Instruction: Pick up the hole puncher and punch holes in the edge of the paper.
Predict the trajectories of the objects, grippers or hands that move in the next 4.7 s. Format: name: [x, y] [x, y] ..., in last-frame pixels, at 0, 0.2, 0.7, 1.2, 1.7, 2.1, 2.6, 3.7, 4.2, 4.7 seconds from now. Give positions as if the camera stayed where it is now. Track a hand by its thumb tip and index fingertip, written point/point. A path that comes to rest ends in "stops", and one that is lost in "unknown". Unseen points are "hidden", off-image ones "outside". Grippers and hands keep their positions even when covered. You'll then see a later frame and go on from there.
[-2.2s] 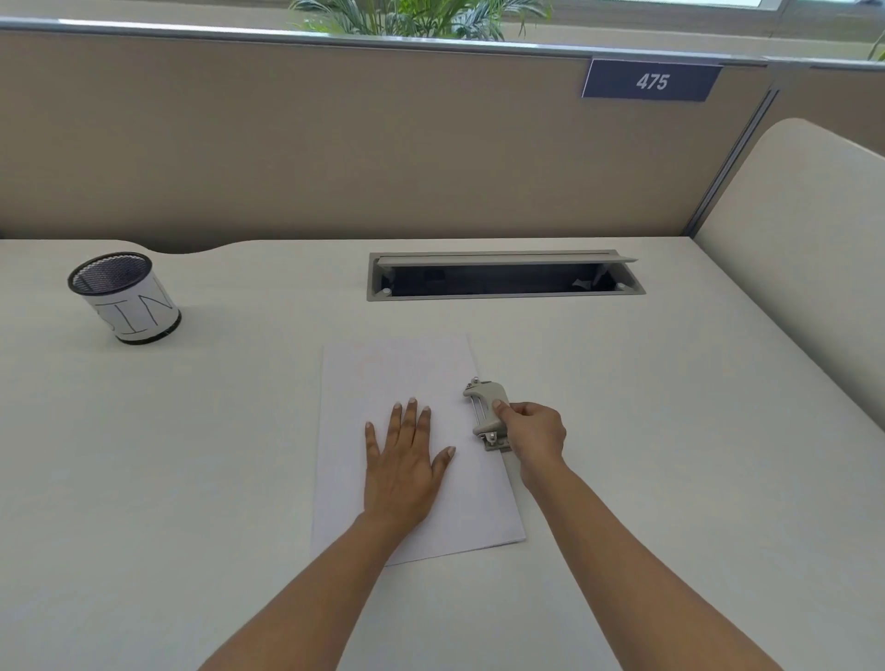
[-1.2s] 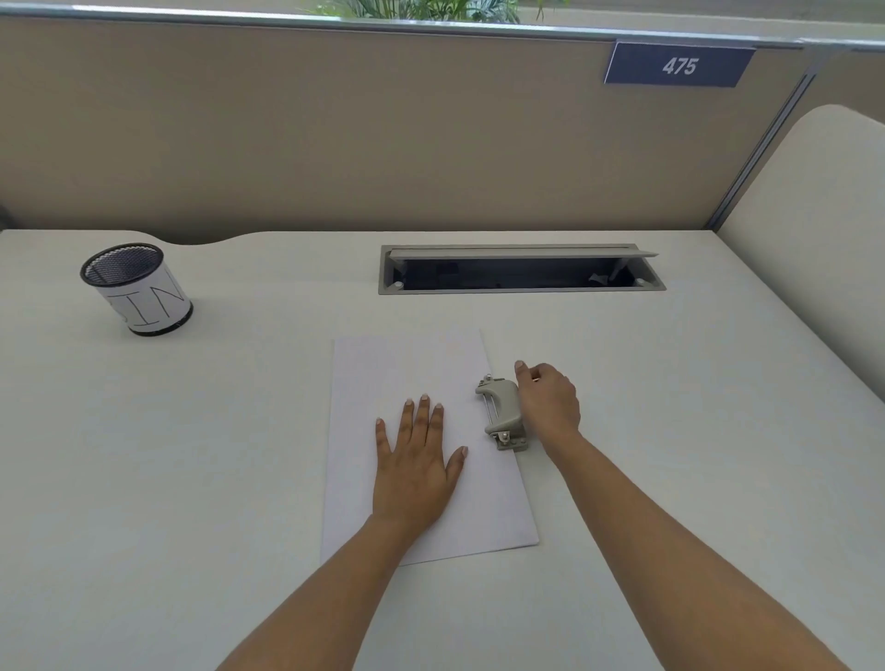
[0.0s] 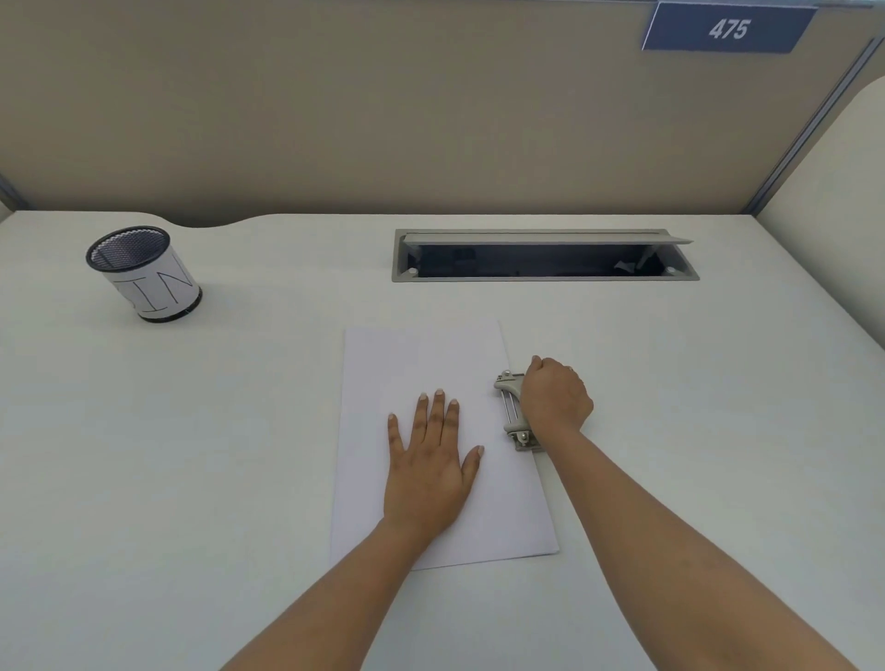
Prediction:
left hand: [476, 443]/[450, 392] [477, 447]/[452, 396] [476, 446]/[450, 407] [478, 447]/[451, 394] [477, 445]/[450, 393] [476, 447]/[450, 415] [472, 451]/[446, 429] [474, 451]/[448, 429] [471, 445]/[446, 414] [477, 446]/[451, 396]

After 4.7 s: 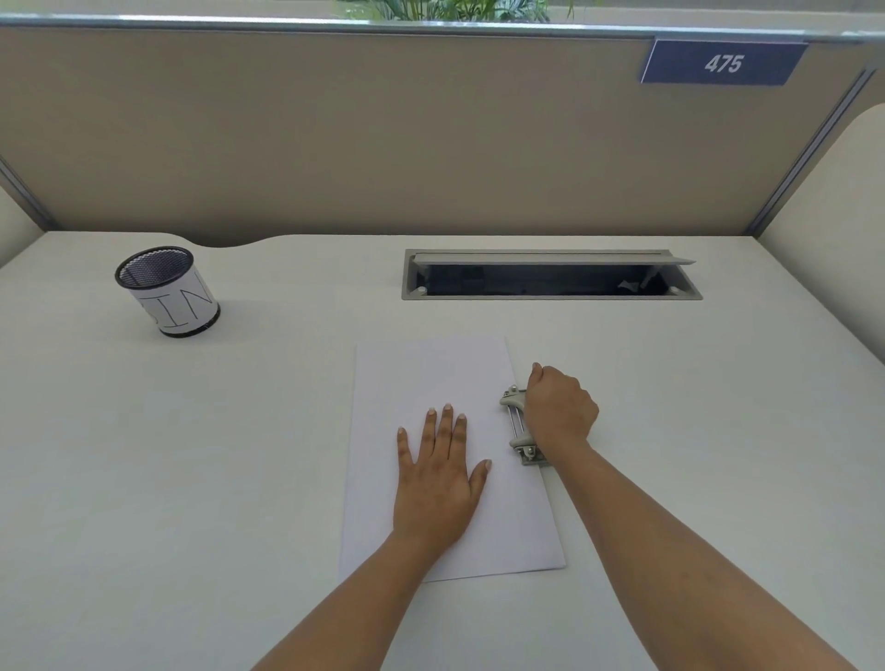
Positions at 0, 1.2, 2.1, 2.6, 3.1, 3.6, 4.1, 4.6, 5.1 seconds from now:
white paper sheets: [444, 454] [444, 454] [442, 453] [443, 450] [440, 445] [449, 445] [452, 443] [444, 446] [422, 432]
gray metal hole puncher: [524, 423] [529, 424] [529, 424] [530, 424] [539, 423] [539, 421] [540, 423] [540, 421] [548, 417]
left hand: [486, 459]/[460, 410] [472, 435]/[448, 401] [375, 412]/[354, 425] [371, 428]/[378, 428] [369, 421]/[373, 416] [378, 427]/[386, 424] [380, 426]/[386, 419] [372, 430]/[381, 424] [350, 407]/[364, 402]
right hand: [543, 364]/[546, 388] [524, 414]/[534, 440] [523, 415]/[535, 435] [526, 414]/[530, 427] [541, 411]/[542, 418] [541, 407]/[544, 415] [539, 408]/[544, 422] [540, 407]/[545, 423] [558, 408]/[565, 420]

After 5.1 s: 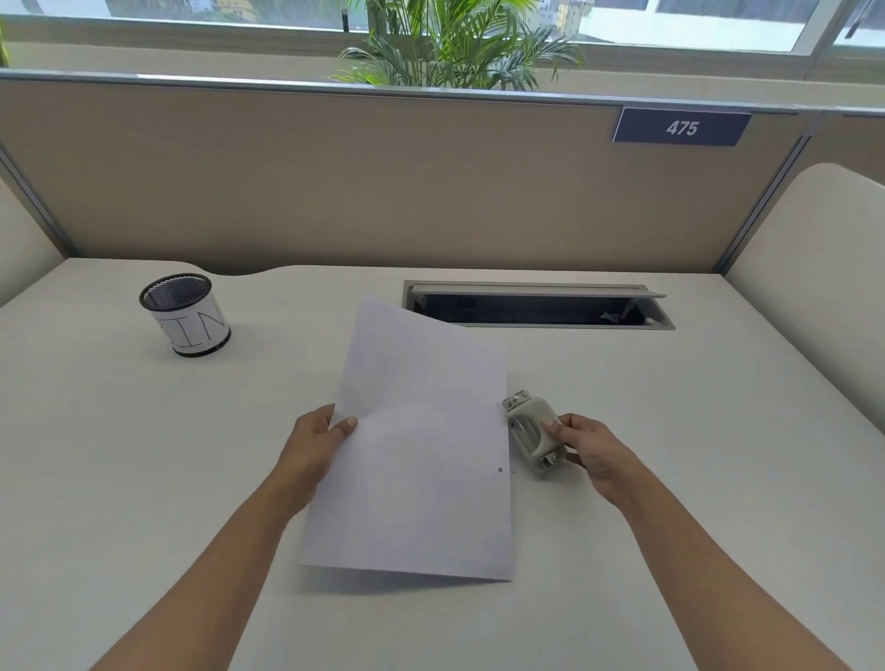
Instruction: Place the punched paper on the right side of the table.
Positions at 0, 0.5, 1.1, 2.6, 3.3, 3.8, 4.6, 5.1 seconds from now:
white paper sheets: [419, 444] [405, 437] [419, 430] [424, 453] [424, 443] [427, 406] stops
gray metal hole puncher: [534, 432] [556, 427] [558, 450] [569, 520] stops
left hand: [353, 420]/[366, 416] [338, 416]/[352, 413] [350, 418]/[364, 413] [348, 431]/[363, 428] [345, 427]/[358, 423] [344, 413]/[357, 395] [344, 431]/[356, 420] [348, 431]/[355, 419]
right hand: [543, 423]/[549, 434] [563, 421]/[570, 429] [562, 433]/[573, 437] [509, 403]/[507, 409] [519, 385]/[507, 412] [510, 406]/[505, 398] [512, 425]/[507, 404] [508, 424]/[504, 403]

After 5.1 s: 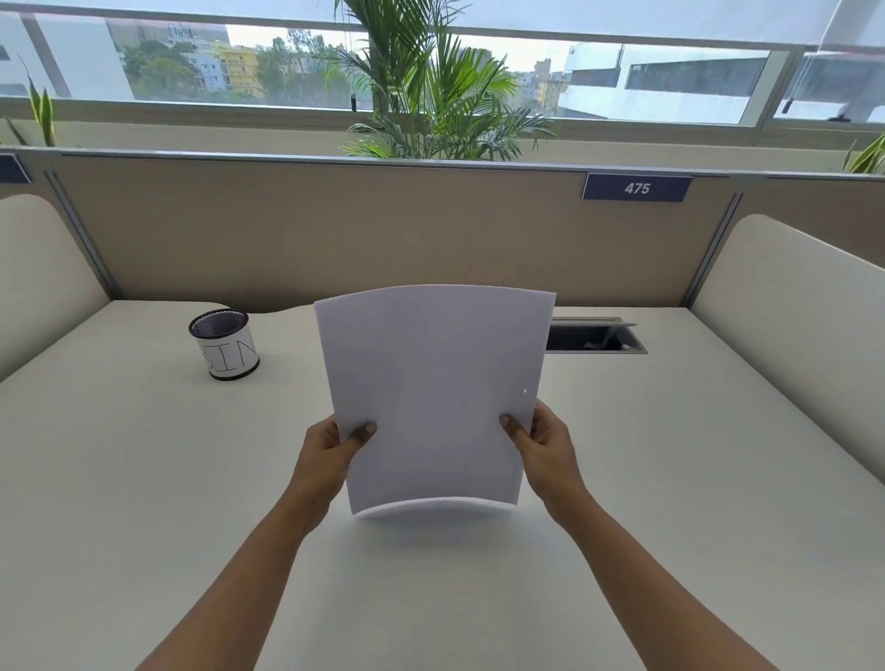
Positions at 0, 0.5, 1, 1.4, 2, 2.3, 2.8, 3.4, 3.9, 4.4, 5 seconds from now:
white paper sheets: [436, 398] [436, 400] [434, 400] [434, 404] [394, 360] [415, 385] [421, 432] [424, 451] [428, 449] [428, 448] [416, 389]
left hand: [374, 422]/[380, 411] [374, 421]/[380, 412] [375, 423]/[379, 415] [371, 416]/[382, 421] [354, 411]/[357, 391] [303, 412]/[293, 386] [332, 467]/[333, 452] [345, 470]/[338, 444] [340, 456]/[339, 437] [341, 454]/[342, 438] [325, 427]/[326, 411]
right hand: [502, 413]/[499, 398] [504, 409]/[500, 393] [504, 409]/[500, 393] [496, 418]/[497, 405] [485, 439]/[484, 414] [516, 429]/[519, 432] [524, 440]/[522, 441] [515, 447]/[515, 432] [519, 446]/[518, 430] [517, 451]/[518, 436] [540, 427]/[529, 415]

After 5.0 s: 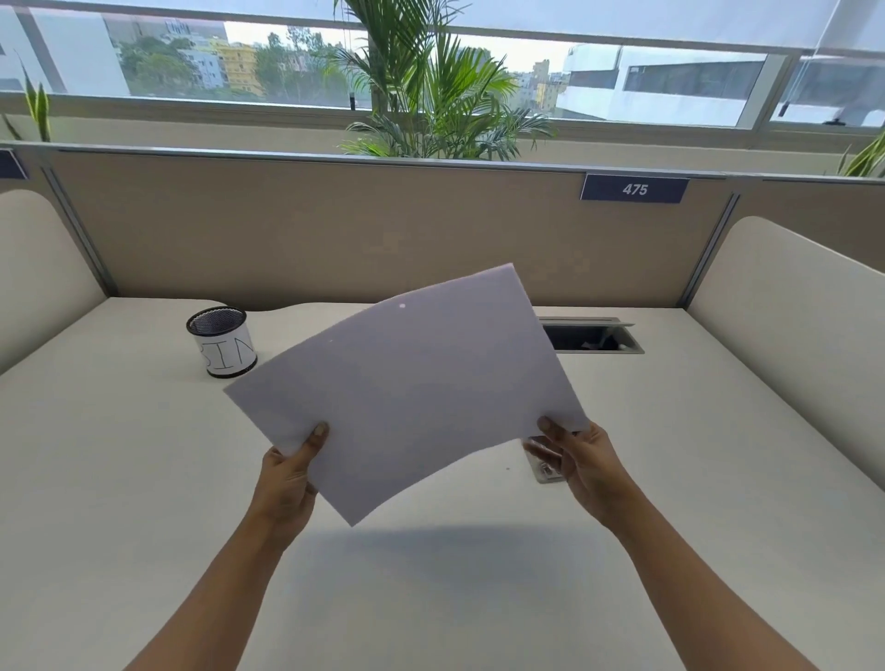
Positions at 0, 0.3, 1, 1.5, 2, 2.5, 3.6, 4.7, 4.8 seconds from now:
white paper sheets: [415, 387] [446, 377] [423, 397] [423, 412] [425, 412] [415, 405] [418, 443] [573, 390] [609, 383]
left hand: [323, 425]/[325, 408] [354, 429]/[359, 412] [359, 418]/[368, 411] [366, 432]/[373, 428] [371, 431]/[378, 423] [363, 420]/[371, 413] [352, 476]/[355, 463] [509, 411]/[503, 407] [546, 405]/[542, 401]
right hand: [538, 426]/[527, 414] [507, 424]/[509, 393] [490, 398]/[497, 385] [482, 408]/[479, 409] [482, 409]/[482, 407] [487, 436]/[479, 424] [498, 484]/[483, 467] [653, 435]/[647, 416] [689, 431]/[685, 415]

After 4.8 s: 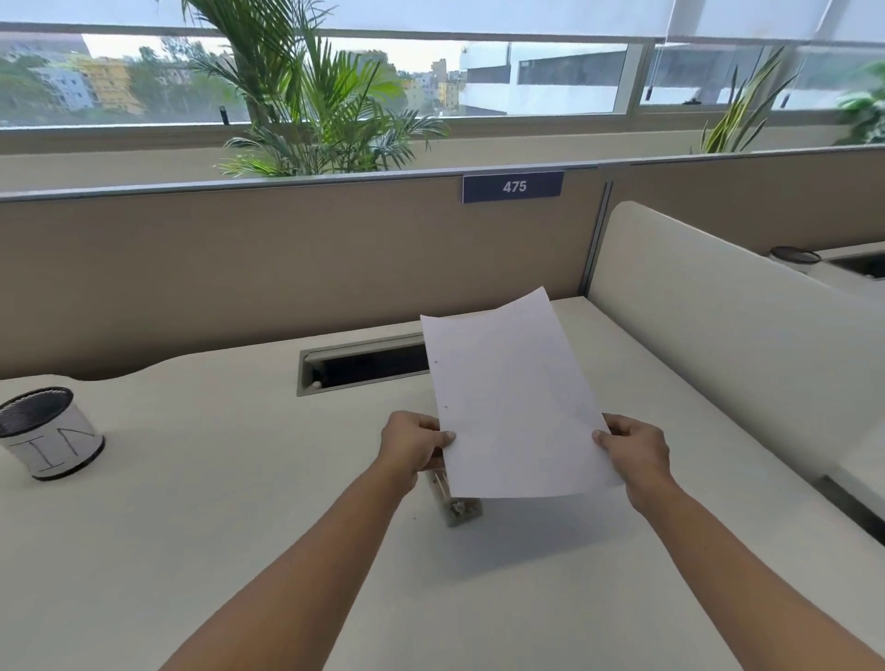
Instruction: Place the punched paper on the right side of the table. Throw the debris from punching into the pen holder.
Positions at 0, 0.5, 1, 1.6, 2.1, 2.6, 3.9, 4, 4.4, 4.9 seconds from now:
white paper sheets: [514, 401] [630, 385] stops
left hand: [451, 439]/[448, 432] [585, 414]/[587, 408] [597, 413]/[590, 400] [600, 401]/[581, 381] [609, 413]/[579, 387] [577, 422]/[558, 395] [335, 523]/[321, 494] [334, 517]/[322, 488] [345, 511]/[348, 493] [382, 514]/[384, 496]
right hand: [599, 437]/[593, 419] [703, 399]/[703, 391] [703, 393]/[703, 383] [665, 395]/[674, 385] [661, 395]/[673, 387] [608, 407]/[608, 400] [425, 514]/[413, 492] [428, 513]/[417, 501] [429, 512]/[416, 511] [419, 489]/[412, 490]

